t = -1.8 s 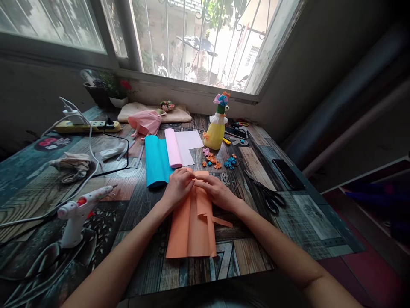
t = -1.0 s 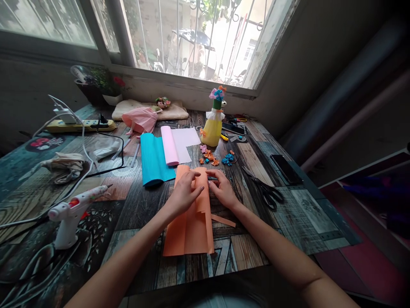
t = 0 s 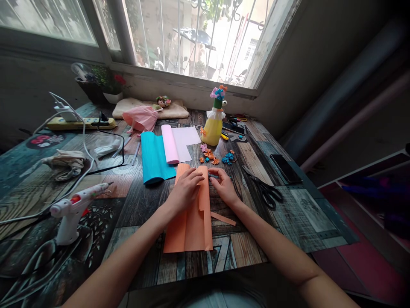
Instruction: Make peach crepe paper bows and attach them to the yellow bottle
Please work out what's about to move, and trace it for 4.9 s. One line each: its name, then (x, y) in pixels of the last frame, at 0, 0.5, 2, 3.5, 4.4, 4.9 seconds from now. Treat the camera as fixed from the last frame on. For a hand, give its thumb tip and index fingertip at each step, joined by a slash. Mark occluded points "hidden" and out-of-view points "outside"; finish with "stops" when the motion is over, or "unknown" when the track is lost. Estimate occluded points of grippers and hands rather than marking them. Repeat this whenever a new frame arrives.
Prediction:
peach crepe paper roll: (189, 216) (190, 214) (190, 201) (200, 202) (201, 200) (196, 195)
black scissors: (265, 188) (265, 188) (266, 220) (266, 212) (267, 203) (269, 204)
left hand: (197, 184)/(205, 181) (195, 185)/(202, 182) (210, 233)/(209, 224) (198, 226)/(201, 211) (202, 211)/(200, 195) (228, 208)/(230, 206)
right hand: (212, 178)/(208, 172) (225, 167)/(222, 163) (266, 229)/(263, 221) (272, 222)/(265, 226) (263, 212)/(262, 213) (265, 211)/(262, 212)

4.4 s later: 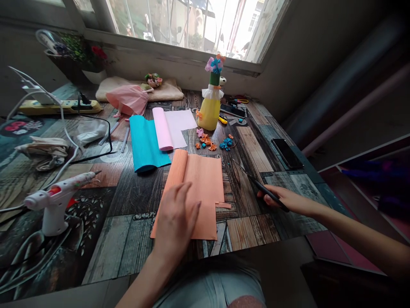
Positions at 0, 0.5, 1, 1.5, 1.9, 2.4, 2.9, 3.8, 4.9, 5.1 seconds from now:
peach crepe paper roll: (194, 188) (191, 183) (190, 183) (192, 194) (193, 194) (191, 192) (186, 189) (183, 190) stops
black scissors: (265, 190) (267, 190) (264, 188) (265, 212) (262, 214) (259, 250) (242, 270) (216, 242) (214, 240) (214, 239)
narrow peach paper strip: (223, 205) (223, 205) (223, 205) (223, 205) (223, 205) (203, 228) (196, 223) stops
left hand: (195, 199)/(193, 184) (225, 195)/(226, 193) (218, 190)/(220, 187) (178, 183)/(175, 171) (177, 199)/(168, 176) (174, 188)/(175, 176) (183, 229)/(187, 228) stops
right hand: (260, 199)/(259, 199) (262, 198)/(259, 199) (258, 194)/(260, 194) (262, 220)/(255, 221) (267, 226)/(255, 229) (272, 268)/(257, 274) (256, 291)/(245, 303) (223, 243)/(217, 272) (219, 239)/(219, 265) (219, 238)/(221, 264)

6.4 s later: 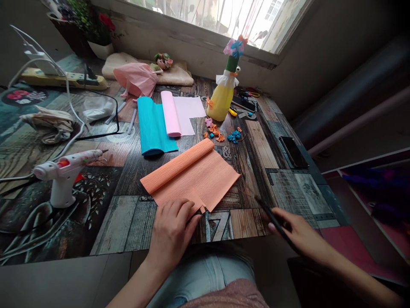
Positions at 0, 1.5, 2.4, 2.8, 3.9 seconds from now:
black scissors: (275, 222) (281, 173) (281, 173) (281, 173) (279, 179)
left hand: (196, 213)/(195, 209) (190, 177)/(190, 178) (187, 183)/(195, 181) (189, 183)/(195, 183) (183, 163)/(187, 155)
right hand: (267, 223)/(270, 223) (228, 163)/(227, 161) (225, 158)/(224, 157) (233, 154)/(231, 153) (283, 189)/(290, 186)

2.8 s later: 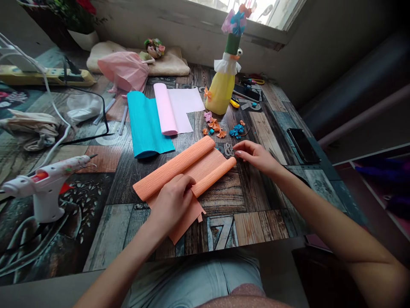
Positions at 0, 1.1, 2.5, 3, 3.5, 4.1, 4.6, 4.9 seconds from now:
peach crepe paper roll: (189, 174) (191, 185) (223, 176) (222, 179) stops
black scissors: (296, 177) (287, 178) (287, 258) (284, 267) (271, 248) (266, 245) (267, 241) (266, 240)
left hand: (188, 188)/(194, 187) (180, 166)/(185, 155) (216, 227)/(224, 227) (208, 226)/(215, 227) stops
right hand: (236, 153)/(234, 151) (292, 188)/(299, 184) (324, 300)/(289, 286) (323, 305)/(293, 303) (290, 261)/(267, 275) (284, 257)/(262, 269) (284, 253)/(262, 266) (280, 250)/(263, 266)

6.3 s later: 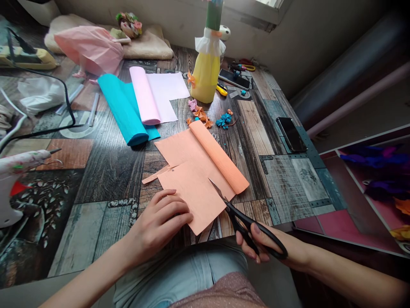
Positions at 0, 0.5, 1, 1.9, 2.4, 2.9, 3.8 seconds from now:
black scissors: (242, 219) (237, 211) (235, 211) (229, 196) (225, 195) (225, 191) (221, 189)
left hand: (181, 219)/(192, 221) (180, 220)/(191, 220) (179, 219)/(191, 219) (176, 218)/(189, 220) (175, 219)/(188, 220) stops
right hand: (250, 223)/(239, 244) (241, 213)/(234, 236) (238, 215)/(233, 236) (228, 196)/(224, 220) (225, 194)/(227, 219) (222, 192)/(229, 220) (220, 191)/(232, 215)

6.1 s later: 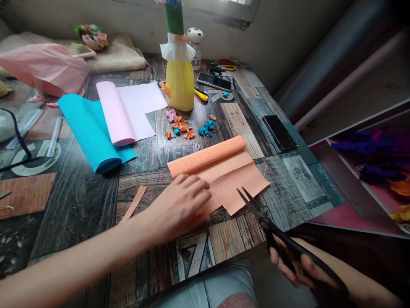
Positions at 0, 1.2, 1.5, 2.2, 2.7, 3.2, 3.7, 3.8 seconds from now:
black scissors: (275, 234) (249, 234) (245, 222) stops
left hand: (209, 212)/(209, 201) (190, 210)/(194, 213) stops
right hand: (306, 262)/(274, 265) (265, 235)/(247, 270) (255, 226)/(241, 252) (249, 230)/(241, 253) stops

